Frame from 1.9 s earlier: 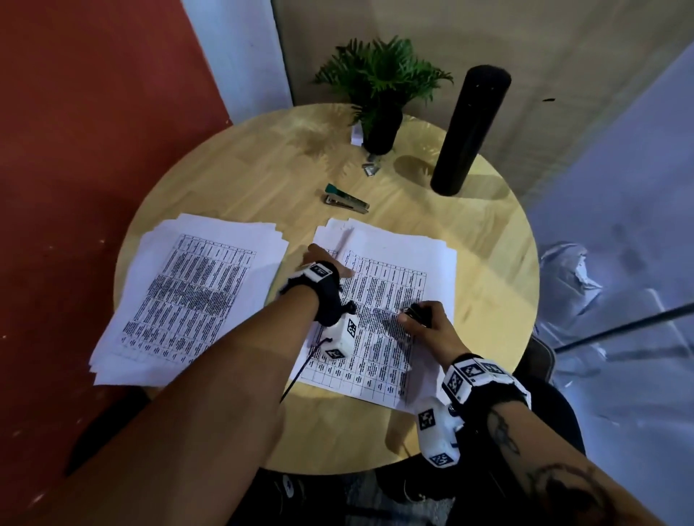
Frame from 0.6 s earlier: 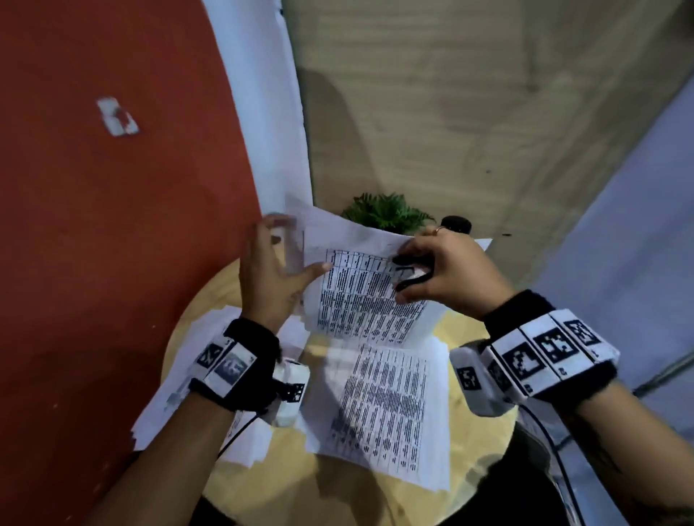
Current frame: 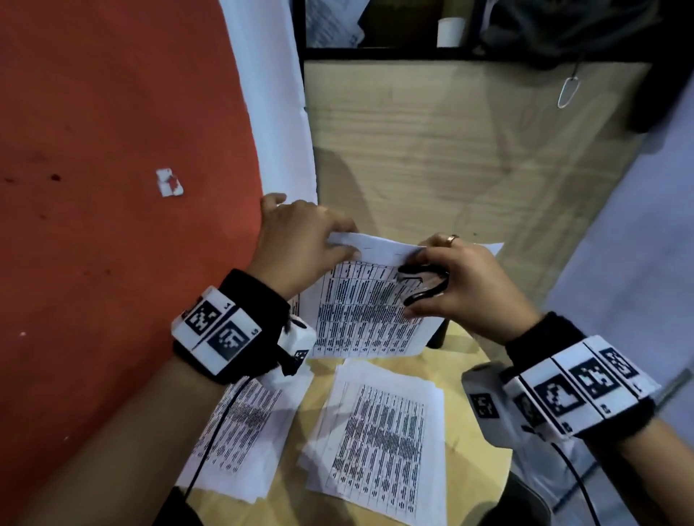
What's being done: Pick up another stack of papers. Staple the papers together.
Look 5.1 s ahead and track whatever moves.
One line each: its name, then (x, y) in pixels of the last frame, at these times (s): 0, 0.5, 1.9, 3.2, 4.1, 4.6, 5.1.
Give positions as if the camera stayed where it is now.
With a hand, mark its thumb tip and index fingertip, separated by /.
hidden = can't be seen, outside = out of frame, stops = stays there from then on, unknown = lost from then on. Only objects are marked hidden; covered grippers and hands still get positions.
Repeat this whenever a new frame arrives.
small black stapler: (424, 282) (396, 263) (377, 258) (398, 265) (413, 273) (403, 278) (404, 277)
set of printed sheets: (363, 302) (361, 334) (347, 348) (359, 368) (347, 347) (336, 332) (354, 334)
left hand: (369, 241)/(359, 227) (369, 250)/(347, 258) (367, 253)/(354, 265) (369, 264)/(373, 267) (356, 276)/(341, 275) (358, 270)/(350, 266) (373, 275)/(363, 274)
right hand: (398, 317)/(398, 273) (384, 276)/(382, 237) (371, 264)/(371, 244) (365, 277)/(380, 254) (382, 286)/(402, 263) (386, 311)/(384, 272) (388, 305)/(385, 266)

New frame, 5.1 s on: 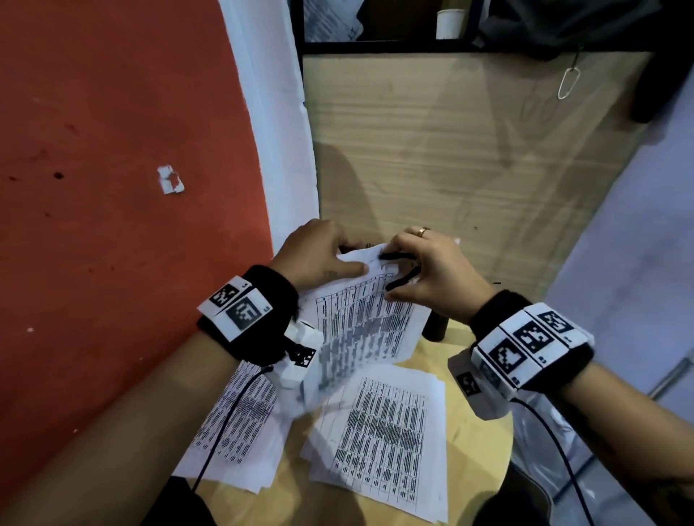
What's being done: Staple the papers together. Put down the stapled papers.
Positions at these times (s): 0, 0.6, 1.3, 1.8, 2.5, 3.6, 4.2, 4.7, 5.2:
small black stapler: (402, 269) (392, 261) (384, 259) (384, 260) (401, 246) (408, 273) (410, 342) (412, 423) (411, 429)
set of printed sheets: (352, 325) (381, 366) (391, 371) (390, 372) (394, 357) (358, 344) (263, 375) (252, 410) (244, 419)
left hand: (371, 268)/(362, 267) (373, 259)/(361, 271) (371, 255)/(341, 264) (377, 260)/(354, 271) (372, 250)/(373, 253) (356, 255)/(347, 265) (279, 290)/(274, 288) (271, 339)/(281, 335) (282, 338)/(293, 328)
right hand: (386, 297)/(384, 258) (375, 272)/(377, 237) (371, 273)/(372, 244) (378, 271)/(380, 250) (369, 260)/(386, 237) (390, 283)/(402, 266) (388, 359)/(401, 342) (394, 429)/(404, 424) (397, 431)/(407, 430)

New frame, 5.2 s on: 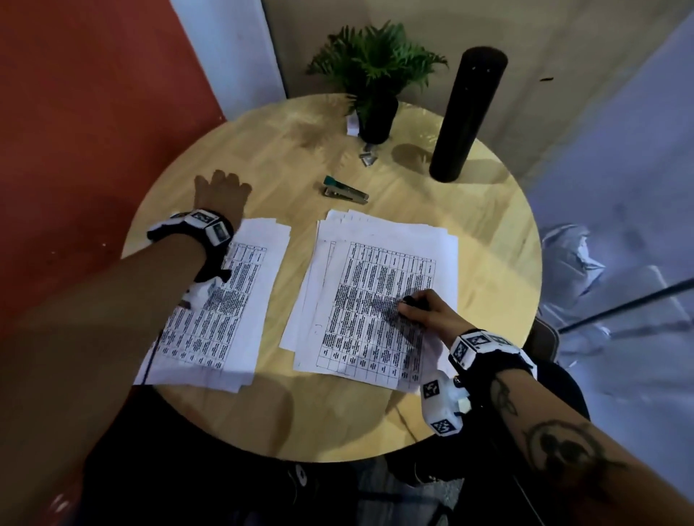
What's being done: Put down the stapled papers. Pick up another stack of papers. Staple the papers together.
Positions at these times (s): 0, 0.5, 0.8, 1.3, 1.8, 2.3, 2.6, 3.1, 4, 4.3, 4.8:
small black stapler: (414, 304) (412, 302) (413, 303) (418, 300) (425, 213) (450, 160) (447, 123) (530, 38) hidden hidden hidden
set of printed sheets: (374, 304) (374, 304) (374, 304) (378, 299) (377, 276) (350, 241) (325, 256) (312, 228) hidden hidden hidden
left hand: (229, 206)/(243, 189) (355, 269)/(327, 264) (353, 250)/(336, 244) (349, 263)/(339, 257) (335, 243)/(329, 219) (259, 162)/(145, 52) (305, 122)/(250, 15) unknown
right hand: (397, 307)/(410, 304) (394, 307)/(409, 301) (393, 307)/(409, 301) (398, 306)/(408, 298) (408, 247)/(402, 203) (408, 238)/(391, 153) (391, 238)/(359, 108) (398, 227)/(361, 7) unknown

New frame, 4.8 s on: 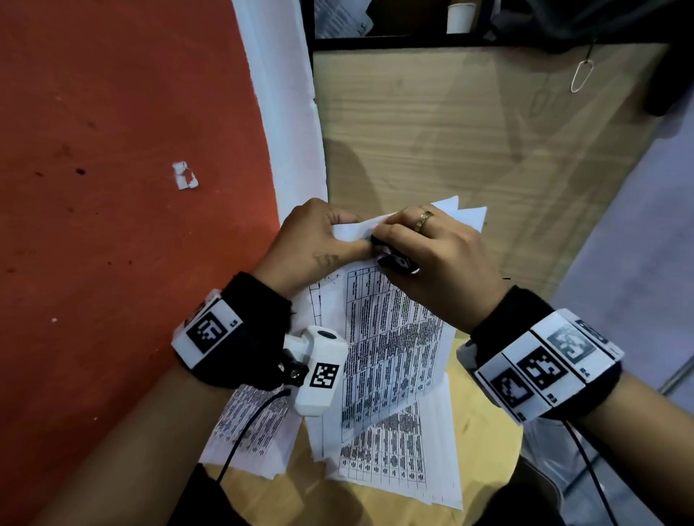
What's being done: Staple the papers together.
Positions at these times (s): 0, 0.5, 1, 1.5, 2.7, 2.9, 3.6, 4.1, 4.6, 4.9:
small black stapler: (394, 255) (400, 249) (400, 254) (399, 245) (399, 300) (410, 283) (395, 256) (388, 253) (385, 254) (382, 254)
set of printed sheets: (385, 336) (393, 341) (391, 343) (395, 349) (357, 310) (350, 317) (355, 313) (375, 341) (371, 346) (359, 352)
left hand: (389, 241)/(383, 248) (384, 251)/(385, 254) (387, 254)/(386, 255) (385, 255)/(382, 250) (357, 241)/(345, 231) (353, 242)/(346, 242) (373, 237)/(359, 228) (381, 246)/(357, 255) (378, 245)/(357, 255) (381, 249)/(360, 252)
right hand: (383, 256)/(379, 238) (385, 258)/(384, 235) (387, 260)/(388, 240) (376, 264)/(379, 239) (391, 313)/(395, 292) (394, 304)/(395, 268) (372, 289)/(369, 245) (381, 265)/(370, 232) (378, 255)/(372, 239) (377, 253)/(375, 240)

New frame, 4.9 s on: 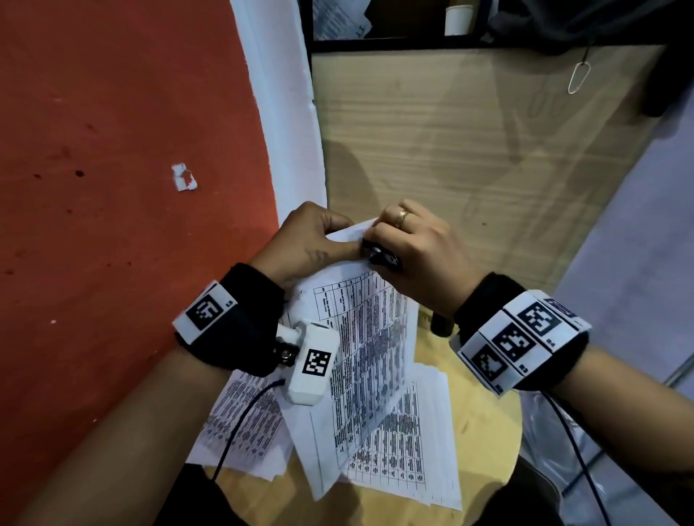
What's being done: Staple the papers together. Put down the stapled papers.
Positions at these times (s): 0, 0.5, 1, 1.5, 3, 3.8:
small black stapler: (381, 255) (393, 247) (404, 236) (418, 276) (422, 426) (417, 430)
set of printed sheets: (358, 352) (373, 330) (381, 308) (346, 308) (255, 399) (247, 413)
left hand: (379, 251)/(358, 254) (378, 245)/(369, 248) (377, 227)/(363, 234) (338, 237)/(328, 240) (225, 386)/(221, 367) (360, 393)/(330, 380)
right hand: (376, 254)/(373, 241) (371, 257)/(377, 237) (373, 244)/(389, 226) (386, 297)/(399, 271) (402, 422)/(408, 434) (409, 427)/(414, 428)

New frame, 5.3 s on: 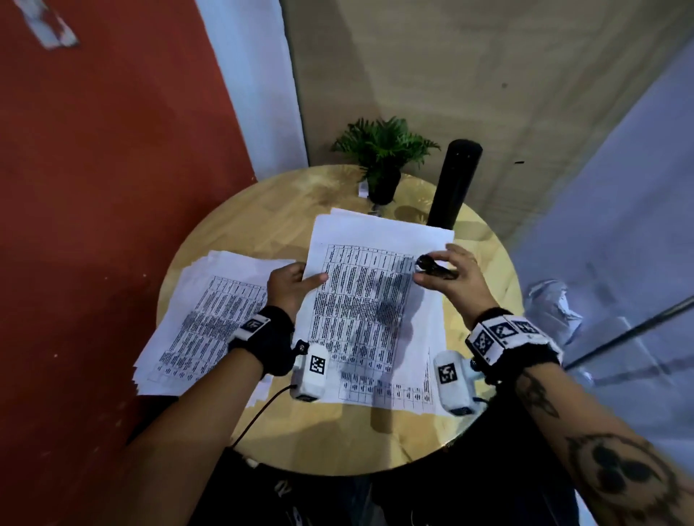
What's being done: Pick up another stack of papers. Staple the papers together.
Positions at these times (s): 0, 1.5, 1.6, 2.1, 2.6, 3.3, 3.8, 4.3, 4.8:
small black stapler: (436, 268) (419, 188) (419, 189) (445, 104) (388, 134) (369, 143) (410, 103) (380, 127) (379, 146)
set of printed sheets: (367, 298) (331, 253) (319, 254) (334, 274) (345, 318) (333, 317) (353, 302) (342, 229) (302, 265)
left hand: (326, 279)/(324, 269) (357, 141)/(337, 125) (345, 140)/(338, 103) (342, 131)/(320, 138) (363, 135)/(344, 131) (346, 158)/(342, 132) (345, 118)/(337, 107) (343, 100)/(330, 105) (286, 133)/(277, 137)
right hand: (413, 279)/(424, 260) (380, 259)/(364, 179) (376, 260)/(363, 184) (387, 161)/(407, 57) (363, 165)/(337, 76) (348, 149)/(360, 114) (329, 149)/(353, 70) (346, 141)/(365, 108) (365, 186)/(360, 131)

